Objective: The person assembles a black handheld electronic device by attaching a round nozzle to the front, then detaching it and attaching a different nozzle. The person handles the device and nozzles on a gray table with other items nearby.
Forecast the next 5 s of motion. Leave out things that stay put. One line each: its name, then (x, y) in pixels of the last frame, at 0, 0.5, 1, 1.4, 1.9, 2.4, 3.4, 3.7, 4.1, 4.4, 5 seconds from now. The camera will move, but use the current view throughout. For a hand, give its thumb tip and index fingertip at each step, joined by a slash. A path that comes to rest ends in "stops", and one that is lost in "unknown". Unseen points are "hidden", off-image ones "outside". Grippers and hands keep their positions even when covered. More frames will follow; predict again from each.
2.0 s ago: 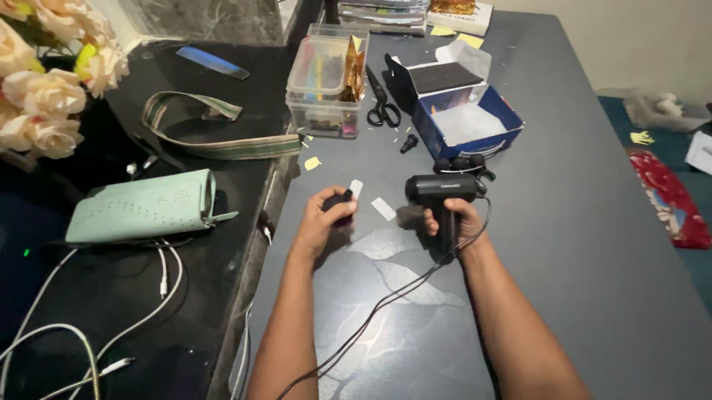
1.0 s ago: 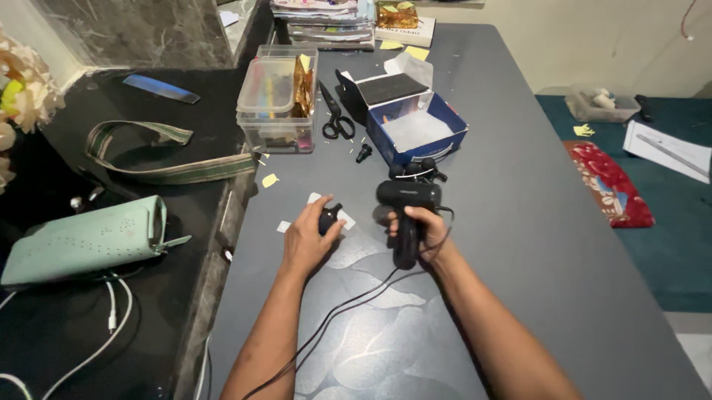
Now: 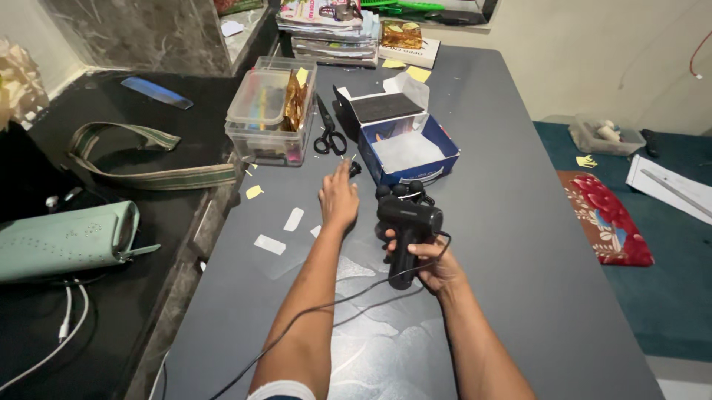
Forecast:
black massage gun: (408, 224) (382, 238) (343, 228) (312, 215) (308, 218) (313, 222) (324, 225) stops
black bullet nozzle: (355, 169) (363, 182) stops
black power cable: (311, 309) (311, 309) (269, 329) (217, 304) (216, 292) (195, 330) (200, 321) (199, 324) (196, 326) stops
left hand: (354, 187)/(346, 160) (349, 224)/(353, 210) (332, 243)/(333, 228) (315, 228)/(308, 211) (304, 225)/(302, 216) (261, 218)/(260, 216) (290, 214)/(292, 211) stops
right hand: (410, 250)/(400, 223) (371, 263)/(392, 196) (338, 243)/(355, 199) (315, 227)/(326, 191) (312, 240)/(318, 192) (305, 238)/(318, 192) (330, 212)/(329, 197) (323, 215)/(327, 196) (328, 213)/(329, 197) (320, 215)/(329, 195) (327, 212)/(329, 196)

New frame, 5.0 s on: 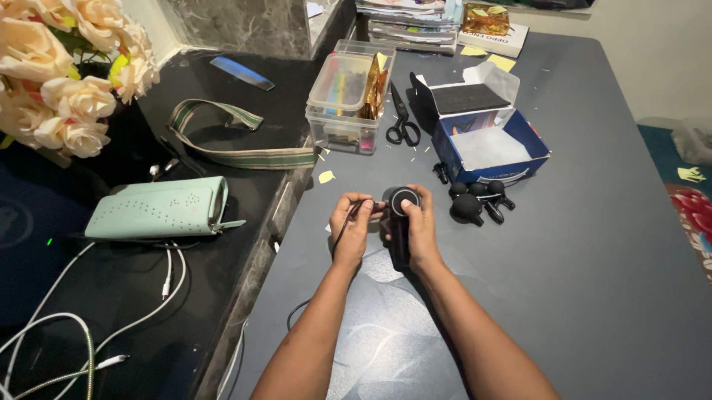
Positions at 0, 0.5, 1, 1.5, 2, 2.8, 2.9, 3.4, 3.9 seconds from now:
black power cable: (305, 303) (308, 302) (334, 290) (332, 295) (337, 294) stops
left hand: (368, 201)/(369, 198) (368, 200)/(369, 197) (381, 211)/(381, 202) (383, 209)/(379, 201) (383, 212)/(382, 205) (377, 209)/(375, 203) (377, 210)/(375, 202) (382, 214)/(384, 205) (379, 212)/(362, 191)
right hand: (406, 203)/(408, 186) (392, 216)/(408, 184) (385, 221)/(407, 184) stops

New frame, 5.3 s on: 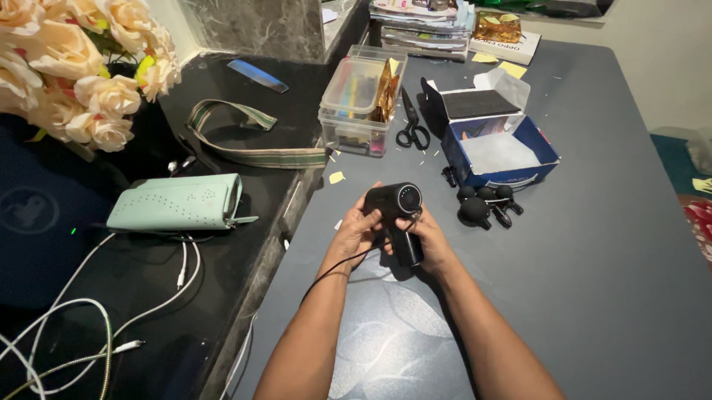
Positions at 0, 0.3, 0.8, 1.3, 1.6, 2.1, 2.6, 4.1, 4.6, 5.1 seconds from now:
left hand: (381, 212)/(381, 185) (376, 206)/(379, 194) (384, 217)/(368, 195) (386, 220)/(377, 188) (384, 216)/(379, 185) (372, 204)/(366, 184) (390, 216)/(383, 186) (382, 205)/(397, 223) (397, 228)/(380, 204) (397, 227)/(372, 204)
right hand: (399, 222)/(397, 203) (403, 215)/(389, 212) (409, 207)/(390, 224) (424, 205)/(397, 220) (426, 203)/(397, 216) (399, 224)/(398, 214) (379, 227)/(408, 211) (403, 228)/(413, 197) (406, 223)/(422, 196) (404, 222)/(419, 194)

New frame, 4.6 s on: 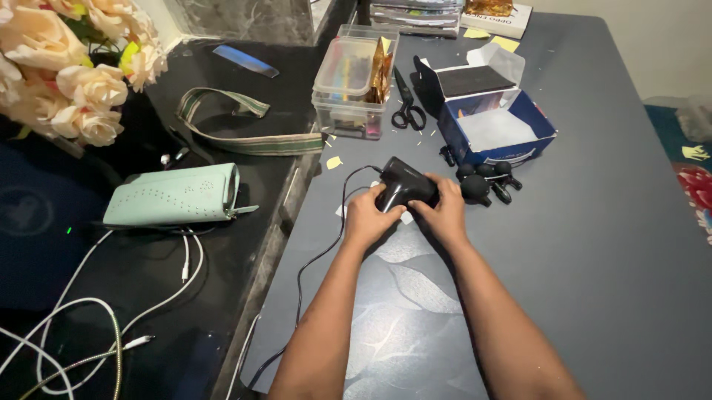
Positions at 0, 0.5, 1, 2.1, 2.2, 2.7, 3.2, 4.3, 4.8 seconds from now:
black massage gun: (403, 187) (401, 186) (392, 183) (380, 172) (377, 176) (377, 176) (378, 172) stops
black flat-head nozzle: hidden hidden hidden hidden hidden hidden (448, 188) (441, 176) (437, 175)
left hand: (404, 209)/(386, 186) (404, 209)/(378, 186) (396, 202)/(369, 184) (415, 201)/(410, 173) (426, 205)/(431, 184) (414, 203)/(419, 191) (383, 188)/(379, 174) (388, 191)/(368, 175) (390, 194)/(378, 181)
right hand: (412, 204)/(428, 177) (410, 203)/(425, 175) (456, 184)/(463, 171) (440, 178)/(455, 175) (440, 166)/(445, 156) (412, 165)/(422, 153) (457, 190)/(446, 180) (433, 182)/(447, 170) (429, 180)/(437, 169)

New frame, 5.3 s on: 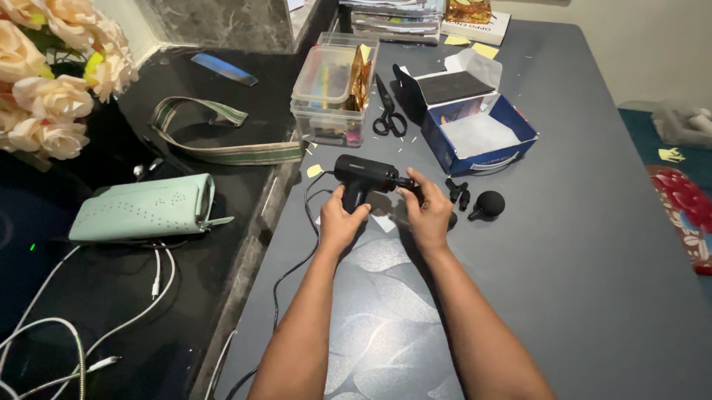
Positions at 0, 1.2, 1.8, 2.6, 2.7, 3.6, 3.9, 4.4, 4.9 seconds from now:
black massage gun: (363, 178) (365, 179) (357, 176) (364, 181) (361, 181) (365, 189) (359, 185) (366, 192) (359, 189)
left hand: (368, 207)/(350, 185) (368, 209)/(348, 185) (365, 202)/(351, 189) (367, 209)/(348, 181) (367, 208)/(348, 184) (371, 220)/(357, 189) (366, 204)/(363, 200) (374, 225)/(370, 209) (364, 211)/(365, 207)
right hand: (401, 188)/(411, 170) (409, 182)/(414, 195) (402, 193)/(408, 172) (411, 180)/(410, 205) (409, 182)/(406, 203) (413, 179)/(409, 208) (403, 188)/(407, 180) (411, 177)/(406, 192) (402, 189)/(407, 174)

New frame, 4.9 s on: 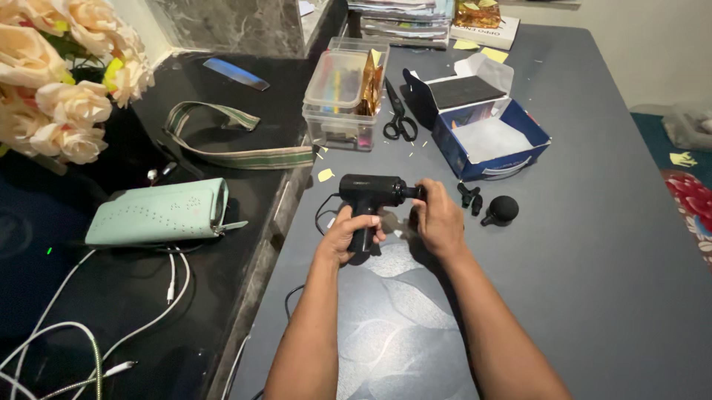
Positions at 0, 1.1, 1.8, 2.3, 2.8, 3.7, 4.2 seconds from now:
right hand: (415, 196)/(420, 181) (414, 196)/(419, 186) (421, 185)/(422, 187) (412, 198)/(416, 182) (423, 187)/(425, 202) (433, 182)/(431, 192) (423, 191)/(426, 177)

